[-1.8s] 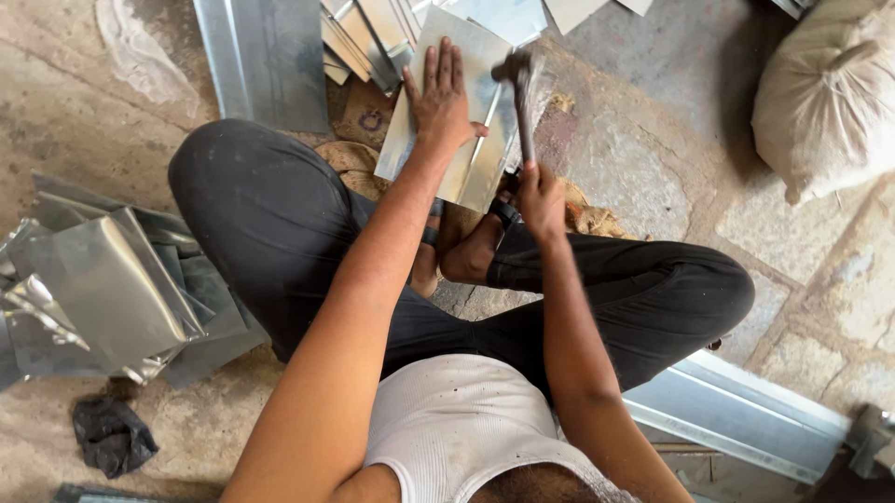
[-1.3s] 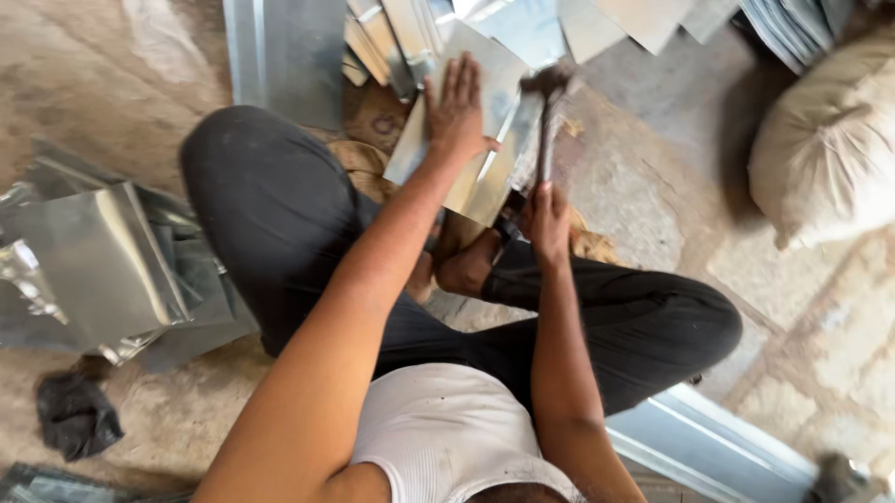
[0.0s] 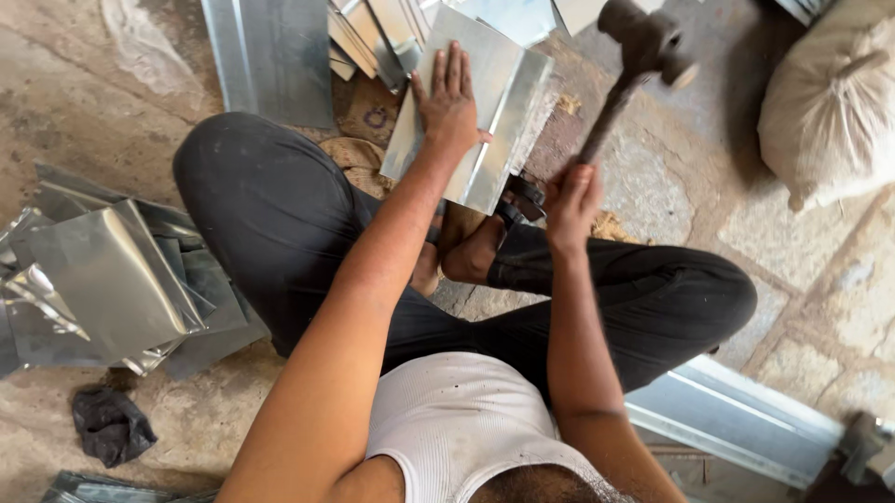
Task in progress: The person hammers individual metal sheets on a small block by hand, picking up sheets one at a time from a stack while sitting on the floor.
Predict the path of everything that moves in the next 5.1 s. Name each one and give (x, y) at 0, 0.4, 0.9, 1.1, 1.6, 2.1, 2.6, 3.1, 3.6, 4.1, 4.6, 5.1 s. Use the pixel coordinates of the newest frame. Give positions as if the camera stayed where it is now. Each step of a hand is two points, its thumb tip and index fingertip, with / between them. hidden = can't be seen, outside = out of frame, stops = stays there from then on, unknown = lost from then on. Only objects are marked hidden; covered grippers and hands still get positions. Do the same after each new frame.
hammer: (622, 91) (552, 97) (552, 122) (583, 111) (575, 92) (594, 86) (546, 115) (573, 141) (607, 145) (607, 155) (541, 119) (559, 121)
ridged metal sheet: (468, 109) (456, 108) (460, 104) (456, 108) (459, 110) (447, 74) (445, 55) outside (481, 97) (476, 121) (468, 114) (490, 131)
left hand: (491, 142)/(459, 50) (488, 142)/(458, 47) (446, 88)/(402, 34) (439, 87)/(404, 34) (442, 82)/(401, 43) (428, 40)/(382, 18) (423, 24)/(379, 7) (465, 42)/(470, 34) (486, 150)/(489, 116) (500, 94)/(488, 49) (483, 90)/(479, 48) (490, 136)/(453, 48)
right hand: (573, 170)/(554, 179) (563, 171)/(542, 189) (542, 178)/(532, 194) (572, 182)/(553, 193) (584, 157)/(567, 171) (572, 167)/(556, 185) (538, 177)/(535, 187) (579, 185)/(548, 202) (582, 181)/(558, 193) (573, 191)/(565, 197) (544, 181)/(538, 195) (548, 181)/(541, 190)

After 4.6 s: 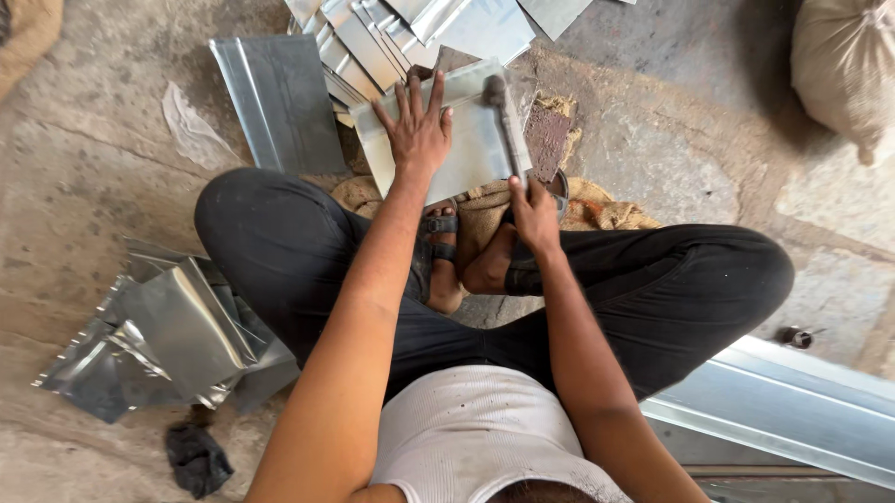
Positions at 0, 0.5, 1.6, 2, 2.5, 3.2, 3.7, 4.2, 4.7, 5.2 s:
hammer: (505, 123) (527, 122) outside (520, 72) (502, 88) (563, 57) (541, 62) (567, 112) (555, 102) (523, 120)
ridged metal sheet: (441, 133) (464, 144) (468, 136) (466, 139) (470, 134) (470, 134) (470, 141) (464, 119) (466, 60) (464, 59)
left hand: (449, 109)/(438, 73) (462, 149)/(418, 79) (449, 127)/(421, 95) (448, 128)/(419, 100) (451, 121)/(424, 93) (449, 122)/(423, 96) (449, 127)/(422, 102) (432, 104)/(407, 106) (455, 112)/(410, 91) (423, 34)/(387, 49)
right hand: (518, 180)/(519, 195) (526, 180)/(527, 191) (642, 138)/(609, 155) (551, 150)/(548, 176) (544, 140)/(539, 163) (551, 132)/(545, 153) (564, 127)/(559, 150) (572, 164)/(563, 189) (560, 170)/(555, 186) (530, 180)/(530, 200)

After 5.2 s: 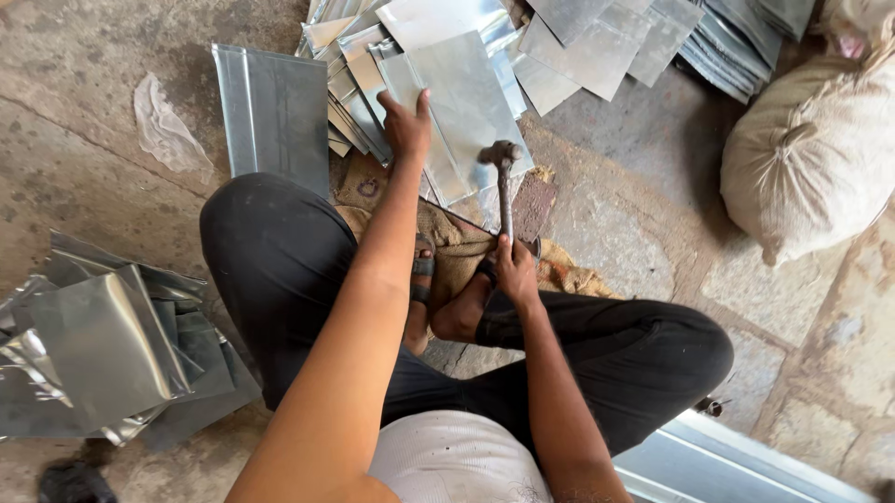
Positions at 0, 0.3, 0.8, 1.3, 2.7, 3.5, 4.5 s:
hammer: (503, 182) (477, 185) (766, 355) (659, 186) (503, 166) (609, 246) (485, 211)
left hand: (425, 88)/(387, 91) (420, 87)/(387, 88) (424, 85)/(393, 87) (421, 88)/(390, 86) (420, 92)/(390, 88) (421, 93)/(382, 86) (405, 96)/(373, 93)
right hand: (503, 236)/(498, 253) (474, 238)/(475, 256) (558, 260)/(541, 259) (564, 241)/(540, 245) (513, 241)/(509, 252) (528, 269)/(525, 264) (496, 268)/(495, 283)

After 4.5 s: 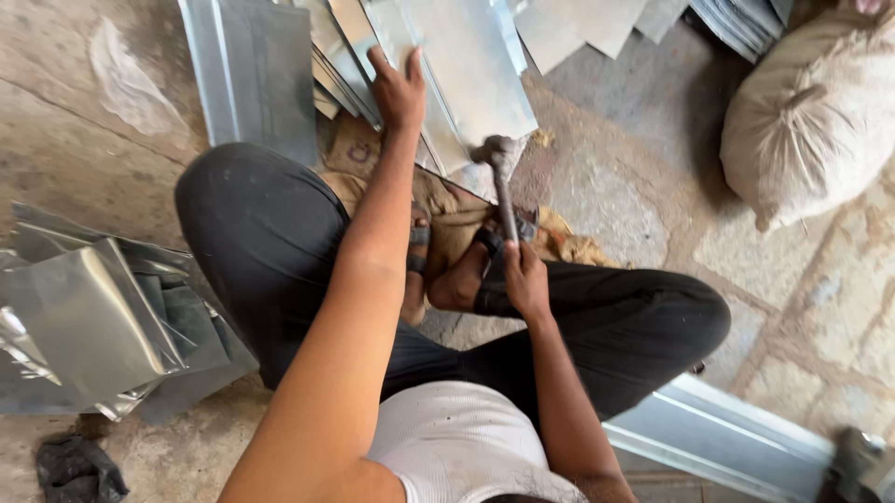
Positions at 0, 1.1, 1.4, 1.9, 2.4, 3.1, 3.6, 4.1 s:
hammer: (501, 182) (529, 190) (530, 189) (532, 176) (529, 180) (506, 182) (498, 185) (517, 174)
ridged metal sheet: (454, 77) outside outside stops
stack of ridged metal sheets: (252, 75) (252, 75) (252, 75) (281, 52) (336, 62) (389, 67) (407, 114) (341, 41)
ridged metal sheet: hidden hidden hidden hidden hidden hidden outside (419, 66)
left hand: (414, 49)/(378, 45) (448, 62)/(433, 24) (357, 111)/(325, 75) (254, 3)/outside outside (384, 75)/(359, 66) (345, 4)/(328, 24) (316, 46)/(309, 41)
right hand: (511, 243)/(509, 257) (509, 243)/(511, 259) (505, 241)/(508, 252) (503, 238)/(508, 247) (501, 243)/(504, 251) (490, 241)/(497, 247) (483, 238)/(488, 242) (498, 226)/(494, 223)

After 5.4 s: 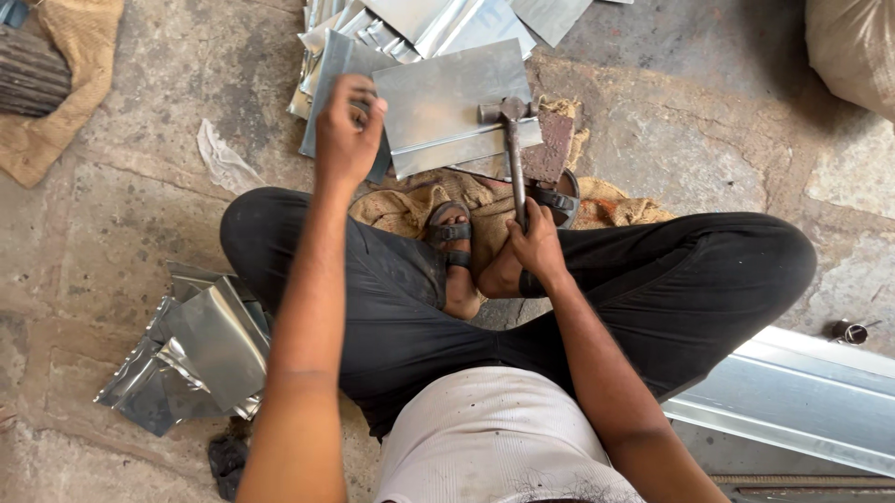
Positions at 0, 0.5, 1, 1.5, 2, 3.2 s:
hammer: (512, 145) (520, 133) (518, 116) (506, 134) (502, 116) (530, 135)
ridged metal sheet: (456, 106) (468, 99) (453, 68) (453, 66) (437, 72) (460, 75)
left hand: (377, 107)/(363, 93) (412, 90)/(370, 75) (404, 91)/(390, 99) (411, 100)/(395, 113) (407, 123)/(381, 138) (296, 117)/(246, 130)
right hand: (509, 220)/(529, 197) (518, 193)/(514, 199) (518, 188)/(518, 202) (494, 199)/(514, 197) (503, 184)/(522, 164) unknown

